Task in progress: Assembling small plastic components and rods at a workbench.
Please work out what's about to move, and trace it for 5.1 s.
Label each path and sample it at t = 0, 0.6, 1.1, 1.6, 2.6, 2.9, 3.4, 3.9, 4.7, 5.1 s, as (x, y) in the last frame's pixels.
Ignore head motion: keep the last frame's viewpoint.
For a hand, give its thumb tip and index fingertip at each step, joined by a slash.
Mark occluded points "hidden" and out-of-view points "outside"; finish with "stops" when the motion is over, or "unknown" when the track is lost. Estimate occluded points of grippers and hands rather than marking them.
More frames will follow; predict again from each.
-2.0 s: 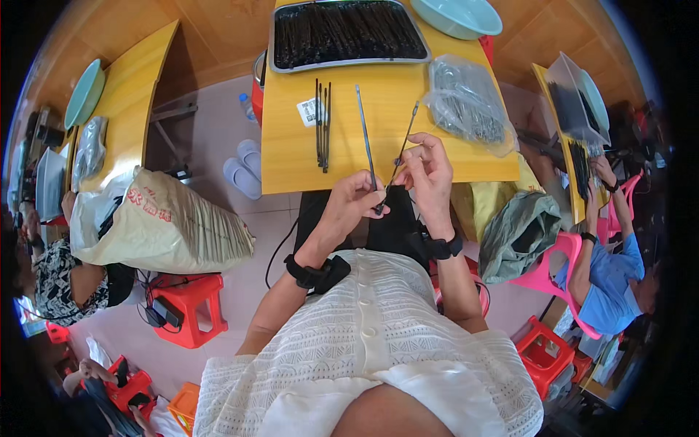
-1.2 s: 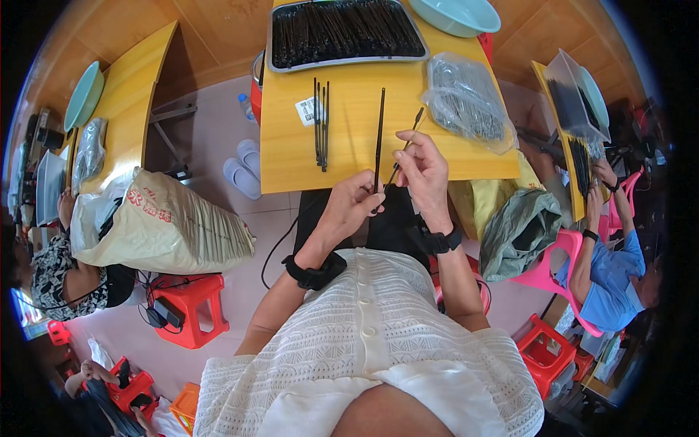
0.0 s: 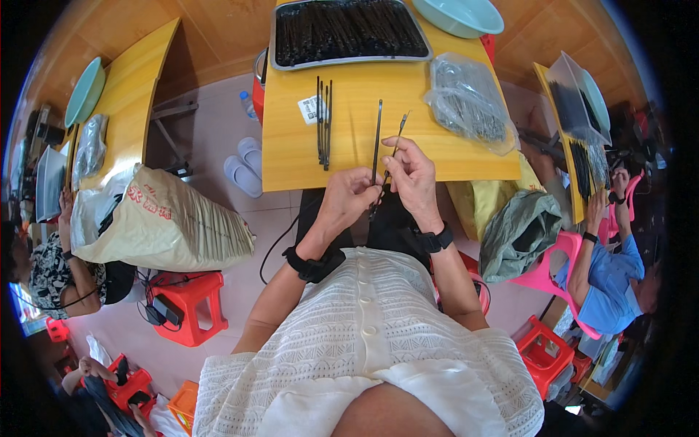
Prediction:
black hinged umbrella rib: (377, 170) (380, 167) (378, 167) (376, 166) (374, 166) (375, 165) (374, 165) (367, 160) (452, 72) (416, 31)
left hand: (378, 190)/(381, 187) (374, 188)/(374, 185) (375, 190)/(373, 188) (376, 188)/(371, 190) (372, 185)/(368, 189) (376, 186)/(367, 188) (371, 185)/(365, 187) (375, 177)/(373, 176) (381, 160)/(375, 158) (381, 161)/(376, 161)
right hand: (385, 161)/(386, 145) (387, 162)/(397, 124) (386, 162)/(398, 120) (385, 160)/(395, 115) (388, 169)/(391, 121) (389, 169)/(389, 124) (387, 169)/(392, 127) (386, 163)/(393, 138) (463, 118)/(462, 103) (423, 52)/(424, 53)

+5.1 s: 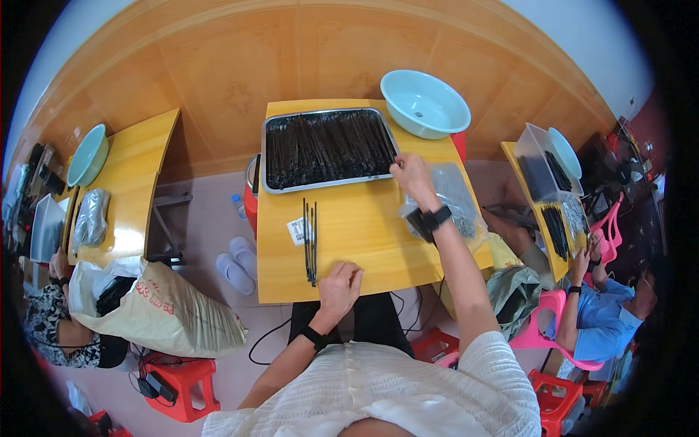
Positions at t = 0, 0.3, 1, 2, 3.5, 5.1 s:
black hinged umbrella rib: (313, 244) (313, 244) (313, 244) (360, 243) (363, 270) (355, 270)
left hand: (360, 272)/(355, 272) (361, 272)/(357, 273) (343, 292)/(343, 289) (328, 279)/(327, 260) (367, 297)/(365, 292) (361, 301)/(359, 294)
right hand: (395, 166)/(396, 166) (386, 154)/(390, 153) (328, 253)/(325, 243) (359, 263)/(369, 255) (426, 260)/(422, 258) (437, 207)/(437, 204)

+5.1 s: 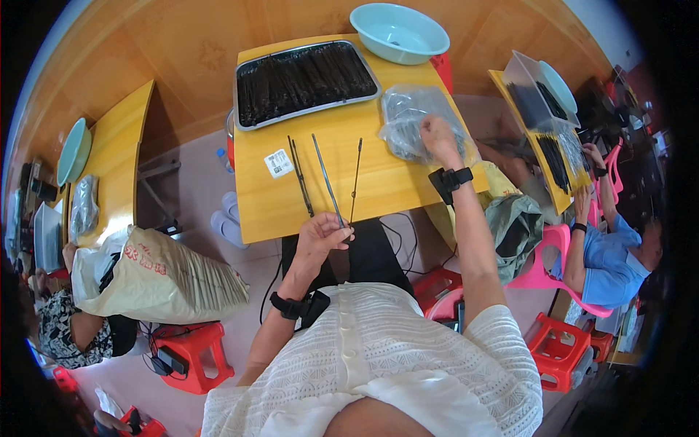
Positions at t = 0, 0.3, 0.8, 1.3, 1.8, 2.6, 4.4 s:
black hinged umbrella rib: (335, 194) (338, 194) (339, 196) (338, 196) (358, 202) (363, 199) (353, 206)
thin silver wire: hidden hidden hidden (451, 166) (417, 175) (418, 173) (387, 195)
left hand: (348, 230)/(346, 223) (350, 229)/(347, 224) (351, 232)/(348, 226) (351, 231)/(348, 226) (360, 241)/(360, 233) (362, 241)/(365, 232) (361, 246)/(359, 226)
right hand: (423, 130)/(423, 128) (430, 149)/(430, 151) (428, 150)/(427, 150) (445, 187)/(445, 189) (395, 219)/(394, 216) (382, 210)/(382, 211) (371, 220)/(371, 223)

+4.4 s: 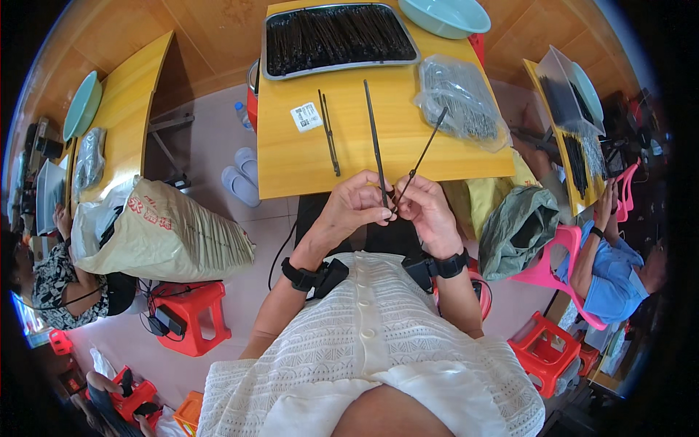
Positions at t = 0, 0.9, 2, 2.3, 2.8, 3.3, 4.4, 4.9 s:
black hinged umbrella rib: (384, 169) (376, 177) (373, 177) (376, 177) (375, 178) (376, 180) (376, 177) (377, 174)
thin silver wire: (421, 163) (407, 148) hidden hidden hidden hidden hidden hidden
left hand: (390, 212)/(389, 191) (384, 199)/(384, 201) (380, 196)/(377, 196) (383, 200)/(380, 200) (382, 199)/(379, 199) (381, 203)/(380, 202) (378, 194)/(378, 196) (373, 197)/(374, 196)
right hand: (401, 187)/(400, 190) (397, 174)/(408, 157) (401, 162)/(395, 150) (403, 162)/(403, 155) (400, 166)/(409, 149) (397, 169)/(404, 152) (385, 173)/(390, 157) (386, 170)/(396, 140)

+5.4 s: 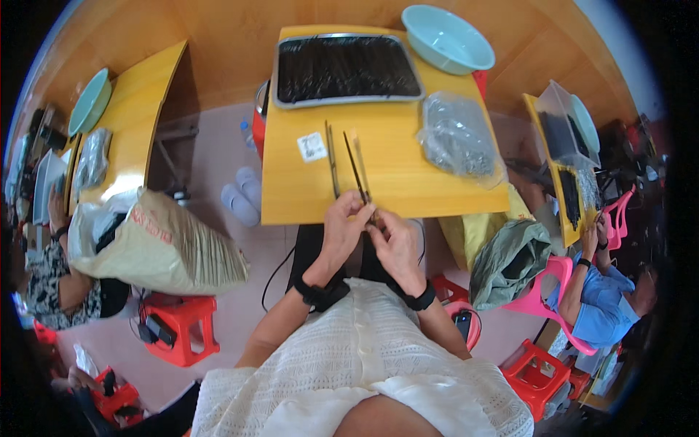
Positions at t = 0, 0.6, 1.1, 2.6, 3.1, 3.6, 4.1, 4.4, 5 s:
black hinged umbrella rib: (358, 177) (428, 82) (386, 59) hidden hidden hidden hidden hidden hidden
black hinged umbrella rib: (332, 160) (332, 160) (332, 160) (330, 160) (358, 180) (368, 181) (371, 190) (372, 190) (375, 195)
left hand: (368, 207)/(364, 206) (319, 177)/(315, 176) (320, 178)/(317, 179) (305, 170)/(308, 167) (349, 198)/(355, 196) (355, 203)/(358, 199) (365, 213)/(370, 214) (362, 209)/(367, 210) (372, 225)/(373, 217)
right hand: (372, 229)/(375, 220) (441, 117)/(443, 112) (389, 78)/(396, 80) (337, 184)/(347, 182) (362, 200)/(363, 204) (369, 200)/(363, 201) (376, 197)/(366, 197) (380, 209)/(376, 200) (421, 183)/(416, 177)

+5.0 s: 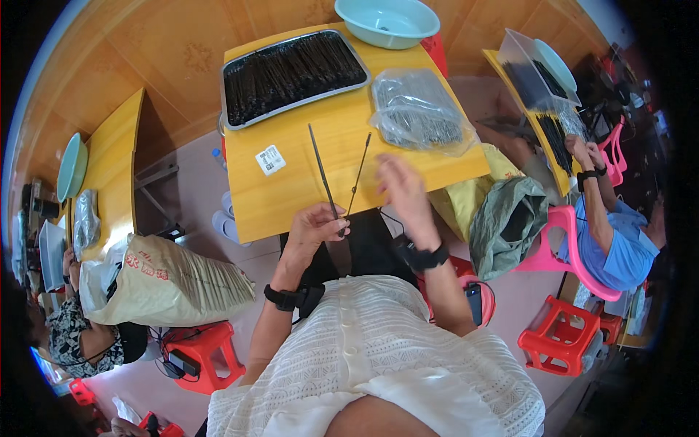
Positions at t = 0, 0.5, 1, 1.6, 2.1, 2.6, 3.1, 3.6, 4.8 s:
black hinged umbrella rib: (333, 191) (320, 178) (319, 181) (318, 181) (320, 181) (319, 181) (319, 182) (318, 183) (324, 183)
thin silver wire: hidden hidden hidden hidden hidden hidden (429, 134) (422, 112) (428, 168)
left hand: (343, 222)/(343, 212) (329, 203)/(327, 194) (331, 204)/(329, 195) (331, 203)/(329, 195) (333, 203)/(330, 195) (331, 204)/(329, 196) (331, 205)/(329, 196) (328, 204)/(329, 195) (337, 213)/(335, 197)
right hand: (383, 168)/(378, 163) (403, 127)/(409, 124) (413, 120)/(416, 122) (412, 118)/(417, 119) (408, 113)/(412, 117) (422, 118)/(428, 122) (441, 148)/(441, 153) (432, 123)/(430, 122) (438, 183)/(434, 182)

